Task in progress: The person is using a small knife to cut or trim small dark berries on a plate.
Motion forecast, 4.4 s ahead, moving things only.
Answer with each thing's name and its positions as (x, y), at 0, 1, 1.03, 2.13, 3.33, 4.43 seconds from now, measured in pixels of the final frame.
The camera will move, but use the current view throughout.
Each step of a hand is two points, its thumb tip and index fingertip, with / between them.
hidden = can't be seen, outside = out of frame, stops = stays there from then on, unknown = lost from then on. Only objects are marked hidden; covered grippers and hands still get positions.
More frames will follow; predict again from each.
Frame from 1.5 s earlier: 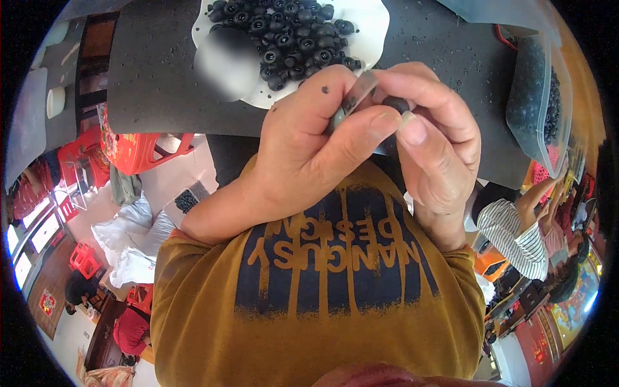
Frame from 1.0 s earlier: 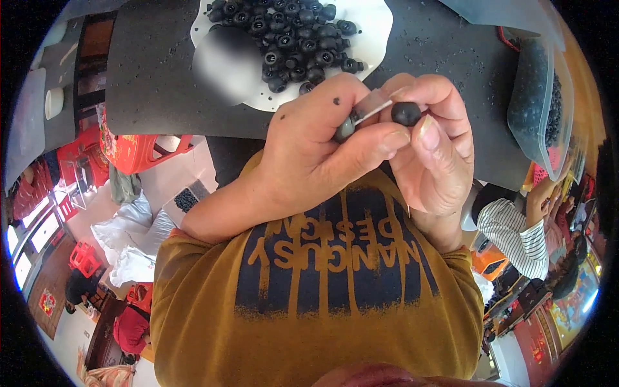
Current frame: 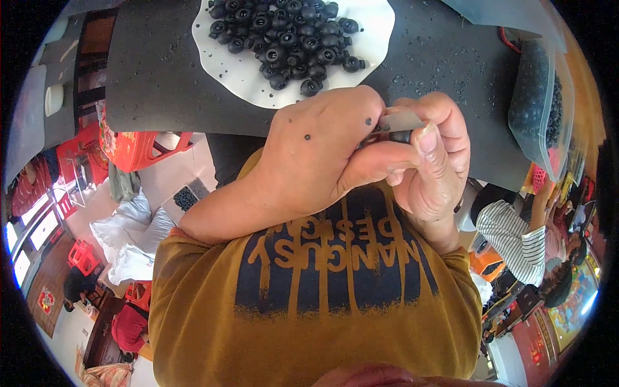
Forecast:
small knife with pale teal handle: (387, 125) (376, 158) (373, 155) (376, 142) (414, 194) (428, 197)
black berry-like bead: (401, 136) (379, 150) (379, 147) hidden hidden hidden
left hand: (411, 177)/(367, 132) (394, 189)/(345, 147) (394, 190)/(344, 146) (406, 169)/(356, 150) (439, 241)/(398, 231) (443, 220)/(416, 237)
right hand: (426, 129)/(402, 120) (411, 156)/(385, 141) (410, 154)/(384, 139) (584, 132)/(579, 126) (483, 202)/(405, 30) (462, 206)/(456, 33)

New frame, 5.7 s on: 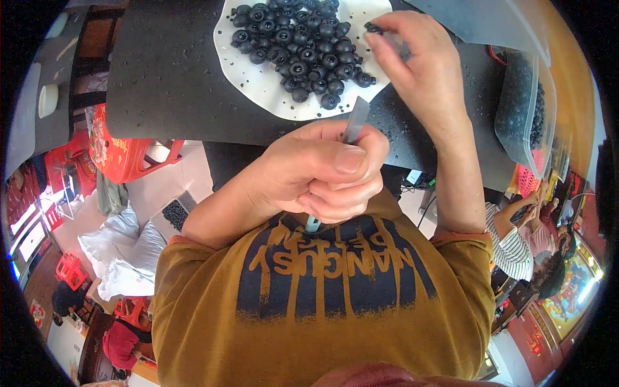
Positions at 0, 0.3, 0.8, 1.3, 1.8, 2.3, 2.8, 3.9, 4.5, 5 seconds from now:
small knife with pale teal handle: (351, 132) (346, 135) (387, 121) (384, 119) (392, 132) (401, 147) (404, 148) (406, 151) (388, 144) (389, 150)
black berry-like bead: (374, 28) (429, 77) (415, 135) (422, 135) (420, 138) (416, 155) (414, 157) (410, 142) (570, 144) hidden
left hand: (358, 150)/(339, 184) (322, 81)/(352, 171) (405, 138)/(393, 149) (415, 146)/(392, 141) (418, 158)/(395, 144) (426, 181)/(391, 154) (430, 189)/(389, 149) (425, 180)/(380, 154) (400, 158)/(371, 160) (399, 166)/(372, 161)
right hand: (374, 42)/(383, 13) (453, 82)/(428, 61) (450, 135)/(418, 123) (450, 150)/(420, 113) (439, 153)/(416, 114) (436, 169)/(431, 144) (440, 160)/(423, 145) (443, 142)/(421, 135) (575, 152)/(568, 145) (420, 17)/outside

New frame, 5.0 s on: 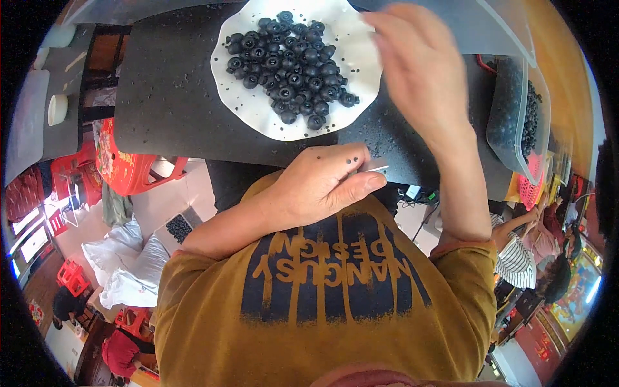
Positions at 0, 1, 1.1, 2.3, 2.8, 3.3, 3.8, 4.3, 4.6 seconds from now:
small knife with pale teal handle: (372, 166) (347, 150) (346, 150) (390, 165) (391, 164) (382, 163) (387, 149) (386, 162) (383, 162)
black berry-like bead: hidden (392, 127) (395, 131) (403, 175) (401, 174) (402, 170) (400, 154) hidden hidden
left hand: (381, 182)/(358, 178) (358, 165)/(348, 176) (359, 166)/(348, 177) (406, 203)/(372, 169) (404, 194)/(364, 163) (402, 198)/(359, 173) (405, 170)/(377, 167) (392, 194)/(369, 172) (388, 196)/(364, 170)
right hand: (396, 38)/(393, 21) (414, 122)/(374, 92) (417, 124)/(376, 94) (420, 157)/(411, 165) (423, 163)/(411, 164) (424, 150)/(409, 155) (419, 157)/(405, 159) (520, 80)/(530, 73) (348, 36)/(340, 19)

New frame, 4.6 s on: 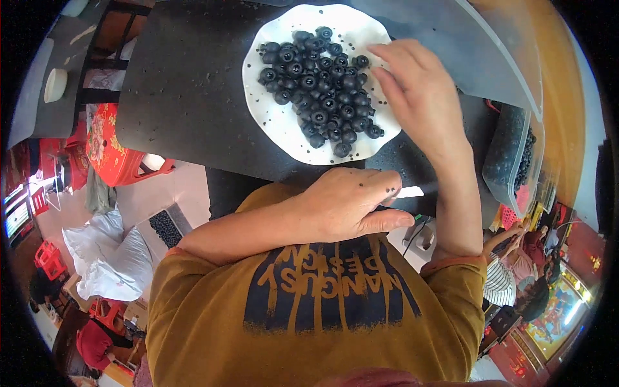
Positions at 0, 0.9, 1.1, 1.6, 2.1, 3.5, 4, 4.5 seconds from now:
small knife with pale teal handle: (403, 193) (395, 184) (397, 177) (404, 183) (404, 195) (402, 196) (397, 204) (388, 201)
black berry-like bead: (361, 62) (428, 154) (431, 169) (413, 192) (406, 203) (536, 194) hidden hidden
black berry-like bead: (374, 132) (374, 132) (374, 132) (374, 132) (374, 132) (374, 132) (374, 132) (408, 137)
left hand: (405, 225)/(385, 199) (390, 193)/(382, 207) (396, 190)/(382, 197) (420, 218)/(389, 193) (415, 229)/(383, 199) (410, 223)/(375, 202) (398, 220)/(372, 205) (391, 218)/(370, 208)
right hand: (389, 69)/(386, 51) (452, 153)/(421, 127) (454, 171)/(426, 155) (436, 183)/(424, 186) (430, 191)/(419, 197) (535, 195)/(533, 193) (408, 143)/(417, 129) (404, 145)/(411, 136)

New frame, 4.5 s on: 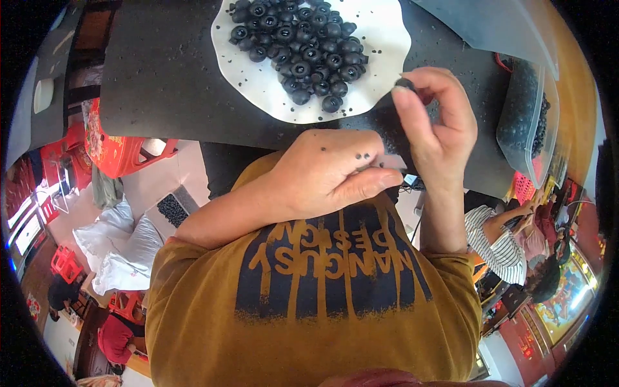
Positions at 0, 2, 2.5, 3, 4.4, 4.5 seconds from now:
small knife with pale teal handle: (385, 162) (407, 159) (414, 166) (403, 151) (367, 168) (385, 153)
black berry-like bead: (404, 86) (413, 166) (469, 155) hidden hidden hidden
black berry-like bead: hidden hidden hidden hidden (420, 115) (422, 146)
left hand: (389, 182)/(364, 172) (415, 189)/(377, 161) (420, 186)/(381, 169) (400, 175)/(370, 159) (388, 200)/(375, 181) (411, 189)/(395, 161)
right hand: (399, 95)/(407, 84) (438, 157)/(418, 156) (492, 158)/(480, 152) (505, 85)/(513, 76) (448, 112)/(419, 98) (442, 148)/(422, 127)

